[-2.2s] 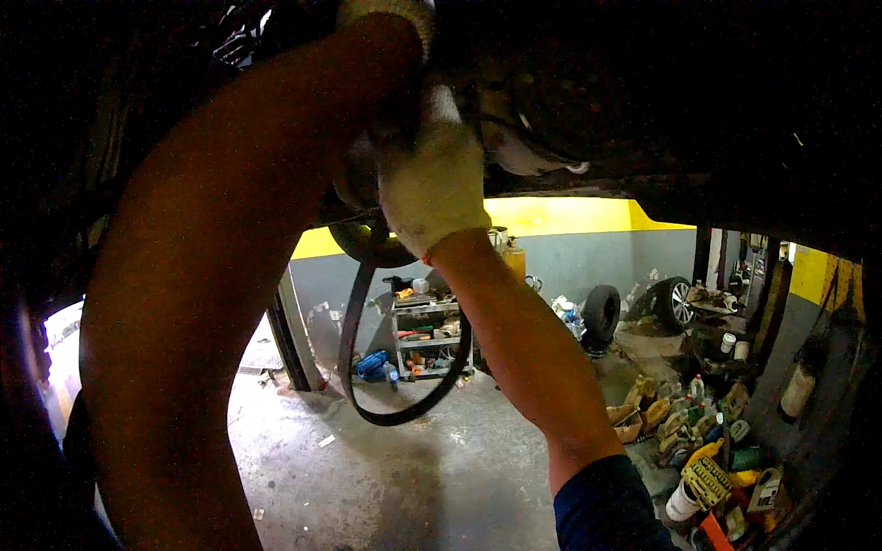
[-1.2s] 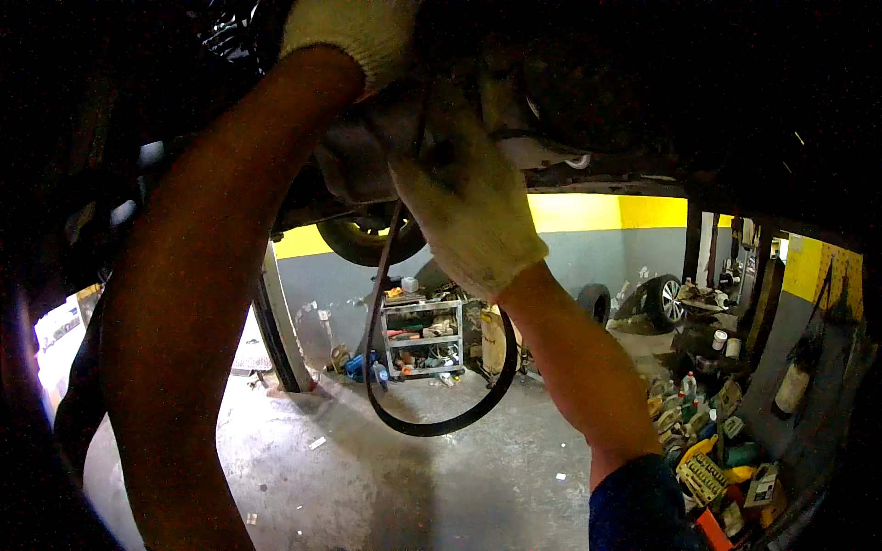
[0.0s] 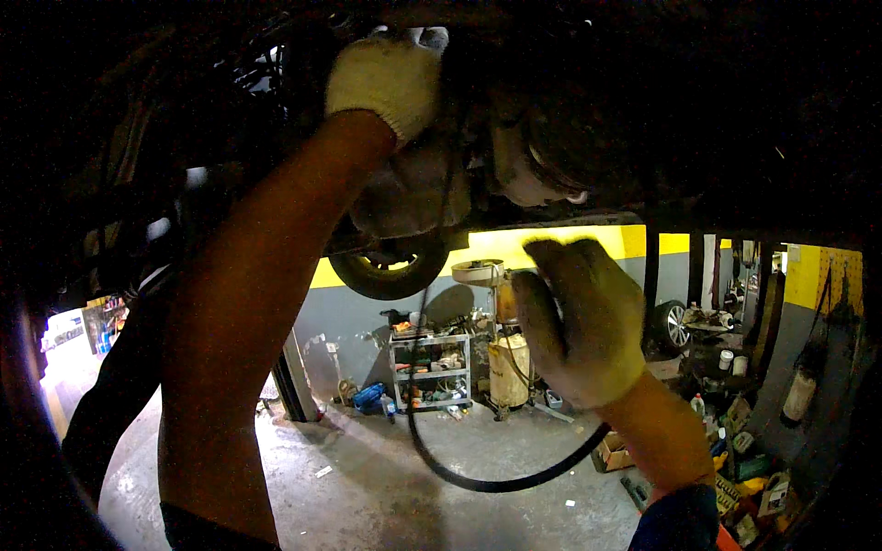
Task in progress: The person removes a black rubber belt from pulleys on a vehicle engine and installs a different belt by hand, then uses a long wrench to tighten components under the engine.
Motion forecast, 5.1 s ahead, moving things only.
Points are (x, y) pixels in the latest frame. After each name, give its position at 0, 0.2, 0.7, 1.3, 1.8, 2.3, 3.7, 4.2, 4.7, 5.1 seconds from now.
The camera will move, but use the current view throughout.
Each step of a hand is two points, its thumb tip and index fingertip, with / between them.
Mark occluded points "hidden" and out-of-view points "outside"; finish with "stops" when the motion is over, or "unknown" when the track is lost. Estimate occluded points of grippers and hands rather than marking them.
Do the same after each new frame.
black rubber drive belt: (420, 324) (481, 320) (433, 291) (466, 265) (458, 272) (474, 272) (456, 275) (421, 257) (450, 260) (489, 266)
left hand: (415, 70)/(414, 58) (422, 73)/(422, 49) (365, 94)/(332, 56) (310, 66)/(295, 53) (307, 67)/(296, 56) (298, 67)/(293, 53) (287, 64)/(290, 37) (287, 57)/(296, 24) (300, 54)/(299, 40) (293, 40)/(281, 40)
right hand: (527, 276)/(536, 228) (483, 166)/(476, 125) (451, 99)/(461, 104) (421, 38)/(430, 42) (445, 44)/(446, 37) (435, 44)/(435, 40) (434, 59)/(438, 66) (435, 52)/(443, 55) (451, 56)/(458, 49) (450, 53)/(452, 40)

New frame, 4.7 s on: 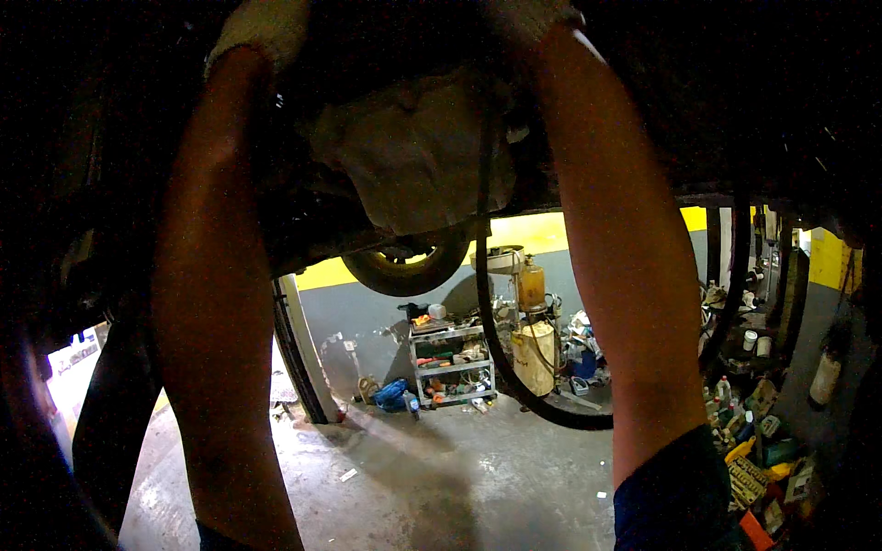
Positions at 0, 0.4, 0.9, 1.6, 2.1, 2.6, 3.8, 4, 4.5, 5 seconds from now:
black rubber drive belt: (482, 255) (537, 262) (519, 261) (528, 236) (543, 239) (554, 210) (607, 195) (625, 206) (605, 138) (391, 136)
left hand: (276, 17)/(275, 3) outside/(253, 7) (241, 27)/(223, 35) (222, 61)/(203, 63) (261, 137)/(247, 101) (238, 154)/(242, 138) (175, 209)/(212, 132) (165, 234)/(203, 140) (164, 243)/(206, 165) (238, 208)/(247, 161)
right hand: (469, 5)/outside outside (433, 15)/(438, 3) (462, 28)/(474, 44) (469, 62)/(482, 63) (601, 300)/(596, 251) (707, 201)/(721, 164) (698, 167)/(706, 130) (697, 108)/(698, 86) (705, 115)/(703, 97)

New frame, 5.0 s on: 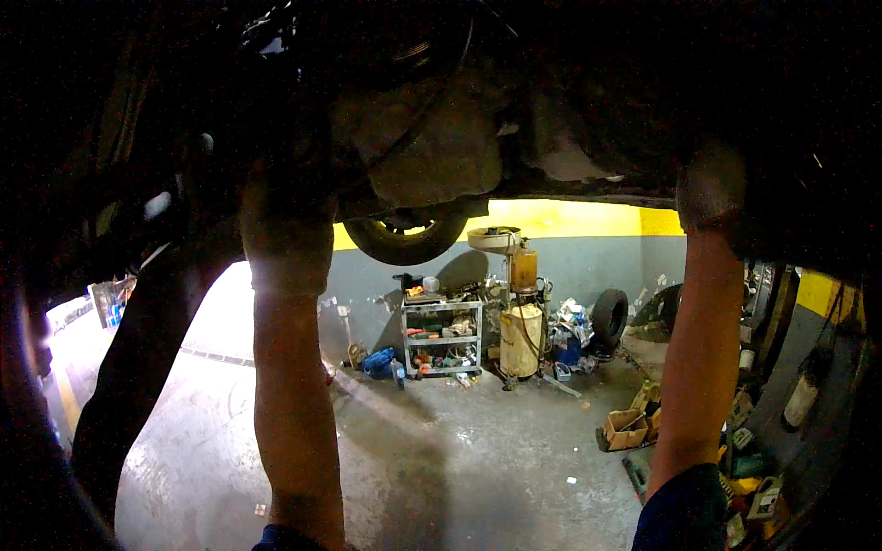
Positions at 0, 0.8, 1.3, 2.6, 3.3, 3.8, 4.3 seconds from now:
black rubber drive belt: (416, 127) (413, 123) (421, 122) (386, 120) (393, 128) (389, 139) (377, 137)
left hand: (294, 168)/(300, 133) (235, 153)/(263, 130) (254, 105)/(267, 100) (317, 142)/(272, 87) (296, 132)/(268, 98) (249, 138)/(283, 116) (247, 137)/(281, 113)
right hand: (689, 130)/(691, 114) (659, 121)/(659, 82) (498, 62)/(498, 24) (478, 39)/(486, 47) (495, 53)/(502, 54) (441, 92)/(458, 39) (332, 193)/(322, 165)

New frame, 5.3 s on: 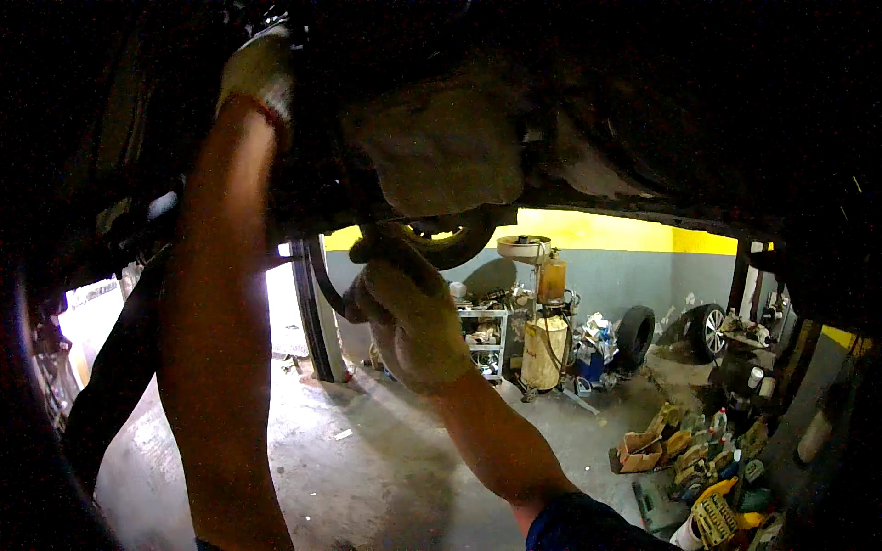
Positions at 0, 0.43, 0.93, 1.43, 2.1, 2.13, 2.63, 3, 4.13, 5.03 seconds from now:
black rubber drive belt: (328, 287) (363, 296) (323, 312) (334, 309) (309, 303) (310, 302) (345, 300) (371, 298) (387, 281) (406, 315)
left hand: (285, 52)/(286, 48) (320, 61)/(322, 46) (291, 37)/(289, 13) (303, 38)/(288, 25) unknown
right hand: (372, 264)/(358, 256) (389, 272)/(383, 272) (360, 298)/(358, 301) (377, 299)/(373, 296) (351, 316)/(342, 300) (356, 316)/(342, 298) (440, 61)/(462, 22) (458, 34)/outside outside/(429, 8) (396, 12)/(428, 16)

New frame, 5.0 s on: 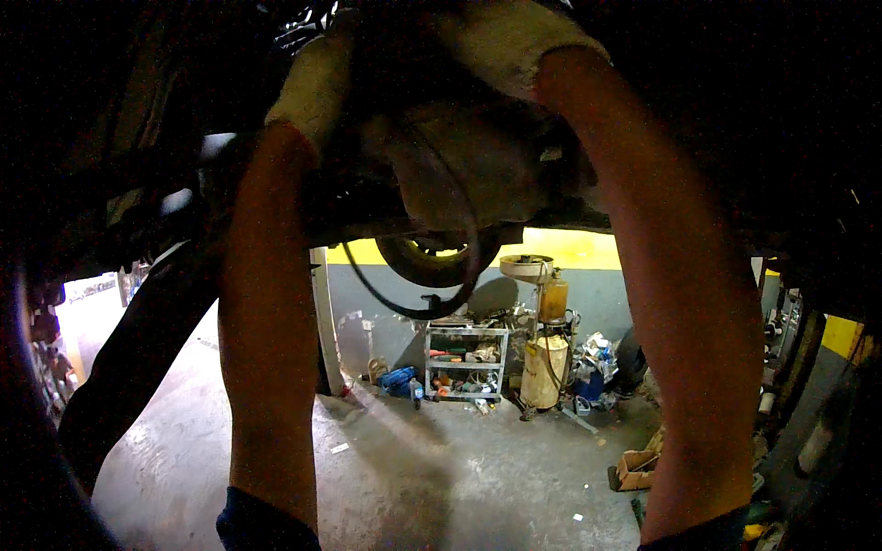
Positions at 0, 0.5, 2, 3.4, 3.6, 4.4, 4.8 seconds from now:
black rubber drive belt: (425, 314) (424, 319) (378, 333) (359, 316) (342, 326) (381, 325) (361, 339)
left hand: (350, 47)/(354, 28) (359, 69)/(358, 84) (365, 90)/(362, 91) (336, 57)/(334, 57) (339, 55)/(337, 55) (356, 90)/(347, 77) (361, 140)/(333, 107)
right hand: (438, 23)/(459, 30) (438, 18)/(458, 20) (421, 77)/(452, 58) (435, 27)/(499, 8) (423, 36)/outside (438, 33)/outside (435, 39)/(457, 7)

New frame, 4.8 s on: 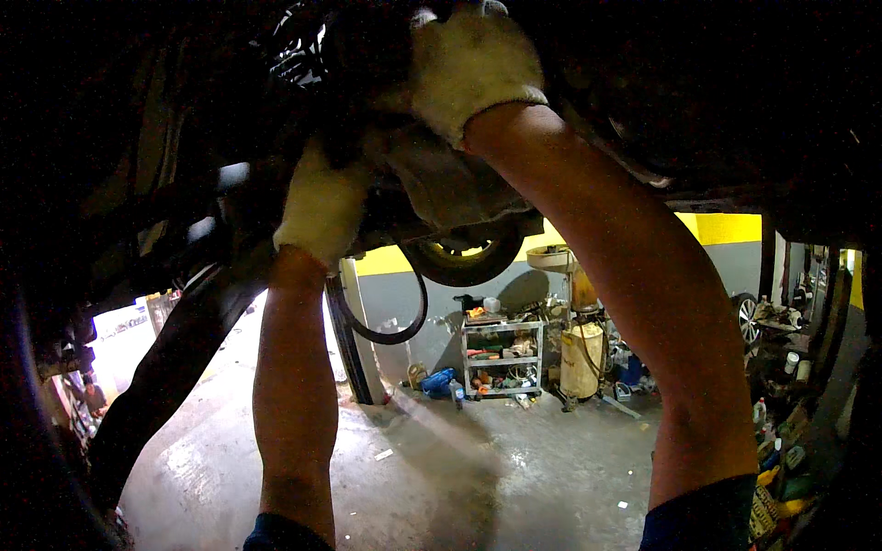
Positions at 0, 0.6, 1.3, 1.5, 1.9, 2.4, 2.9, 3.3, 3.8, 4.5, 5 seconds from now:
black rubber drive belt: (389, 339) (371, 313) (389, 299) (392, 298) (384, 307) (387, 304) (401, 302) (397, 306) (375, 309) (379, 309) (381, 330)
left hand: (369, 155)/(339, 127) (349, 129)/(311, 95) (321, 40)/(347, 36) (324, 33)/(361, 37) (335, 56)/(329, 50) (344, 72)/(346, 54) (340, 56)/(351, 55) (347, 50)/(365, 46) (356, 61)/(364, 53) (340, 71)/(340, 52) (336, 76)/(330, 58)
right hand: (418, 52)/(435, 17) (429, 47)/(447, 18) (426, 61)/(445, 22) (418, 64)/(445, 7) (435, 62)/outside (379, 65)/(432, 18) (365, 61)/(421, 28) (441, 129)/(474, 76) (668, 185)/(666, 162) (674, 177)/(669, 152) (657, 187)/(662, 162)

